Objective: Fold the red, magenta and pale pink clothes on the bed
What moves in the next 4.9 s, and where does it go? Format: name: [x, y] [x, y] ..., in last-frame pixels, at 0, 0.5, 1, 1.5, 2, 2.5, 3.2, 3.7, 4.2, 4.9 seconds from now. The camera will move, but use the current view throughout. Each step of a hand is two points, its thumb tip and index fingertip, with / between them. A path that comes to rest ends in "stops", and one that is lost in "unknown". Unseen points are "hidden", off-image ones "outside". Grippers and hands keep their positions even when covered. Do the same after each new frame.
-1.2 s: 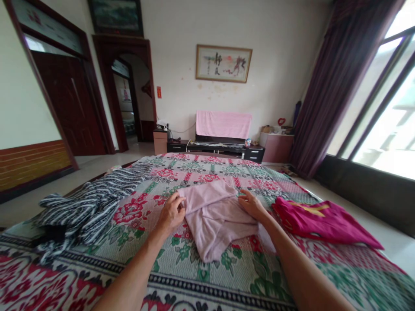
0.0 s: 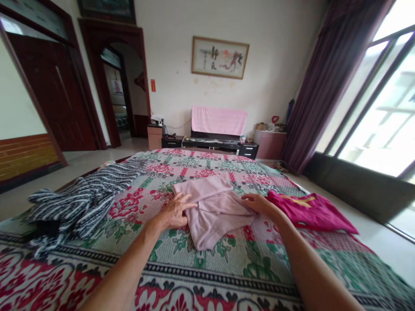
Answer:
pale pink shirt: [210, 207] [211, 207] [212, 204] [205, 184] [204, 189] [200, 196] stops
left hand: [182, 218]/[196, 207] [192, 222]/[207, 215] [197, 223]/[206, 223] [187, 186]/[187, 189] [184, 196]/[179, 187] [172, 198]/[172, 188] [196, 208]/[200, 202] stops
right hand: [243, 202]/[240, 202] [255, 215]/[245, 207] [249, 213]/[245, 211] [231, 172]/[232, 171] [226, 184]/[228, 184] [230, 195]/[229, 194] [235, 210]/[232, 210] [235, 208]/[232, 209] [237, 208]/[235, 210] [234, 201]/[233, 205]

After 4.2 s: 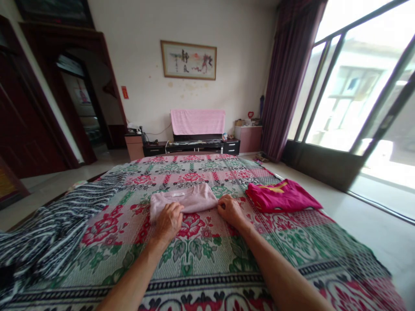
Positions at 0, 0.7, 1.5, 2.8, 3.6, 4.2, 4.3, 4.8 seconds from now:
left hand: [180, 212]/[185, 209] [181, 213]/[185, 207] [181, 213]/[182, 204] [147, 225]/[147, 226] [152, 224]/[146, 228] [154, 212]/[149, 221] [155, 209]/[150, 220] [151, 210]/[148, 218]
right hand: [221, 206]/[219, 208] [217, 199]/[217, 203] [213, 188]/[212, 190] [188, 209]/[185, 206] stops

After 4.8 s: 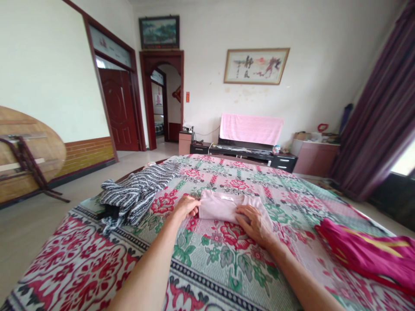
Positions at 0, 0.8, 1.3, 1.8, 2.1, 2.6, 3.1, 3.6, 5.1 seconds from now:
pale pink shirt: [230, 206] [230, 207] [231, 208] [231, 207] [231, 207] [232, 208] [232, 208] [233, 207] [238, 210]
left hand: [201, 204]/[198, 210] [203, 196]/[202, 201] [204, 194]/[204, 196] [205, 191]/[205, 192] [206, 193]/[204, 194] [206, 197]/[200, 205] [207, 199]/[203, 204] [209, 192]/[205, 190] [205, 203]/[203, 211]
right hand: [239, 217]/[236, 213] [242, 215]/[238, 211] [261, 202]/[259, 203] [259, 196]/[257, 197] [255, 197]/[255, 201] [265, 204]/[267, 215] [259, 205]/[262, 217] [263, 203]/[261, 205] [281, 227]/[280, 236]

